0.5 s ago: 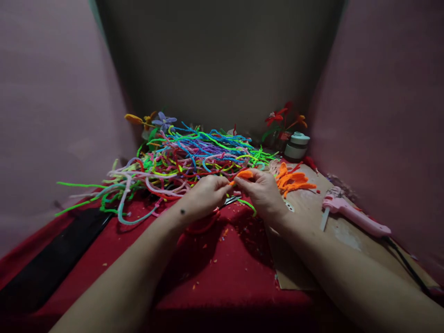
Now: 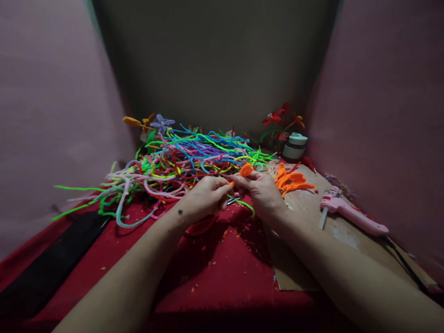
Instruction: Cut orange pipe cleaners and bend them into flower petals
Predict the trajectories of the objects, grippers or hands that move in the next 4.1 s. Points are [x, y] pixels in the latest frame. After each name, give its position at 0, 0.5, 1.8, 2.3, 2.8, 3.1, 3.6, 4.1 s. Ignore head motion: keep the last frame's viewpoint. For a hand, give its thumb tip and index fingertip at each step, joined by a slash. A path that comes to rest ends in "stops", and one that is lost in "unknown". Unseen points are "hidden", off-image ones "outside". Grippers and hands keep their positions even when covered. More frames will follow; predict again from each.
orange pipe cleaner petal: [242, 174] [241, 172] [227, 184] [236, 183] [254, 148] [287, 161] [286, 165] [285, 169]
left hand: [235, 188]/[230, 201] [236, 189]/[230, 196] [232, 192]/[225, 199] [233, 197]/[225, 206] [250, 165]/[245, 174] [278, 172]/[274, 178] unknown
right hand: [232, 176]/[235, 181] [233, 176]/[233, 180] [230, 177]/[227, 174] [243, 165]/[239, 179] [210, 234]/[226, 242] [212, 237]/[214, 238] [214, 233]/[205, 226] [215, 233]/[206, 225]

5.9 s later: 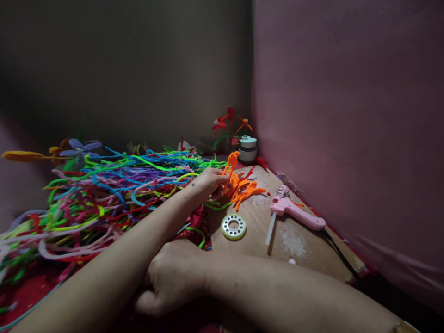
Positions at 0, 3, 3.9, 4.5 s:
bunch of multicolored pipe cleaners: [136, 181] [136, 181] [145, 185] [133, 178]
left hand: [230, 180]/[232, 186] [96, 263]/[118, 257] [79, 214]/[89, 205] [68, 233]/[80, 223]
right hand: [136, 305]/[143, 295] [135, 282]/[157, 293] [119, 198]/[116, 187] [113, 173]/[117, 167]

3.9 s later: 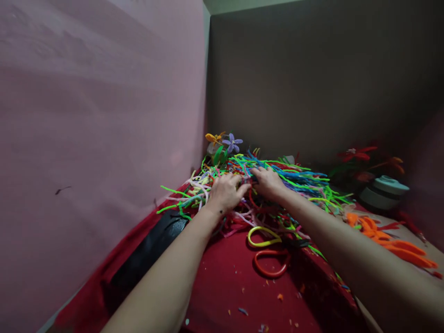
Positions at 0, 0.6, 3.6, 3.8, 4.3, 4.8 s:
bunch of multicolored pipe cleaners: [276, 182] [273, 173] [285, 161] [282, 160] [276, 163] [268, 173]
left hand: [240, 184]/[240, 180] [221, 191]/[223, 187] [249, 199]/[256, 203] [252, 204]/[259, 209] [243, 183]/[242, 186] [244, 171]/[240, 171]
right hand: [255, 183]/[251, 173] [274, 166]/[273, 162] [292, 162]/[296, 154] [291, 163]/[295, 154] [290, 166]/[292, 157] [271, 173]/[273, 163]

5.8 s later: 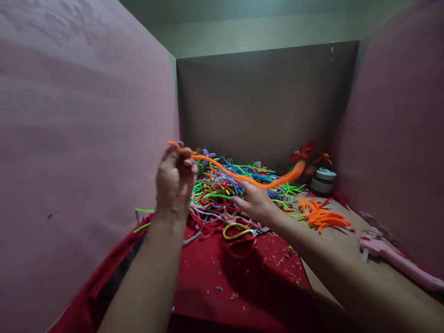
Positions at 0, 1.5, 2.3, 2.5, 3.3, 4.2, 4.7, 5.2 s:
long orange pipe cleaner: [237, 177] [247, 192] [255, 194] [255, 194] [241, 189] [252, 196] [251, 196] [251, 192]
left hand: [175, 146]/[178, 146] [222, 175]/[222, 175] [250, 192]/[248, 193] [256, 200]/[251, 193] [242, 185]/[236, 184] [260, 199]/[251, 196] stops
right hand: [233, 196]/[232, 177] [277, 188]/[275, 193] [278, 187]/[275, 192] [280, 186]/[275, 191] [273, 191]/[274, 196] [267, 196]/[263, 203] [265, 202]/[263, 202] [264, 202]/[265, 203]

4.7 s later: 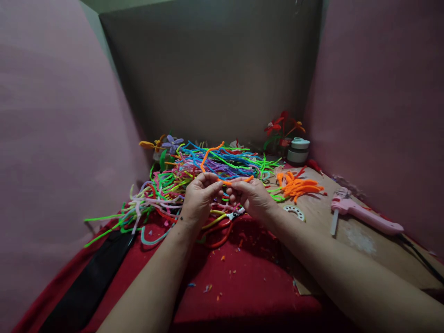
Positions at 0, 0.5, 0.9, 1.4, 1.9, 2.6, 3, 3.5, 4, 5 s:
long orange pipe cleaner: [216, 180] [215, 177] [213, 179] [217, 180] [228, 184] [222, 175] [218, 179] [208, 177] [212, 177] [215, 178]
left hand: [224, 183]/[217, 180] [226, 183]/[219, 181] [224, 183]/[213, 169] [211, 177]/[196, 170] [229, 183]/[222, 182] [227, 181]/[227, 184] [226, 179]/[225, 181] [217, 174]/[218, 176] [220, 174]/[220, 176] [226, 182]/[219, 191]
right hand: [232, 185]/[230, 185] [230, 185]/[232, 186] [228, 188]/[229, 188] [231, 180]/[231, 177] [233, 179]/[232, 177] [227, 186]/[222, 181] [223, 192]/[224, 193] [223, 188]/[222, 202] [228, 185]/[223, 204] [222, 195]/[225, 202]

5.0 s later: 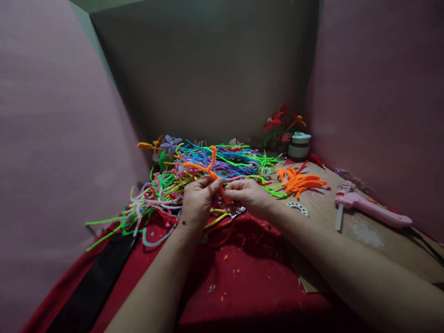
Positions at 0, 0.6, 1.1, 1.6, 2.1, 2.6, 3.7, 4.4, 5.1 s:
long orange pipe cleaner: [214, 177] [208, 182] [210, 179] [208, 180] [205, 186] [214, 180] [239, 166] [231, 175] [235, 174]
left hand: [226, 181]/[219, 190] [211, 172]/[210, 172] [217, 178]/[216, 174] [207, 173]/[205, 173] [205, 170]/[202, 172] [213, 184]/[215, 176] [233, 188]/[232, 188] [232, 205]/[229, 211] [234, 205]/[227, 210]
right hand: [222, 194]/[226, 201] [219, 205]/[225, 207] [221, 199]/[225, 202] [219, 206]/[225, 208] [215, 213]/[222, 214] [219, 204]/[225, 207] [230, 182]/[233, 180] [226, 188]/[227, 187] [231, 182]/[233, 185]

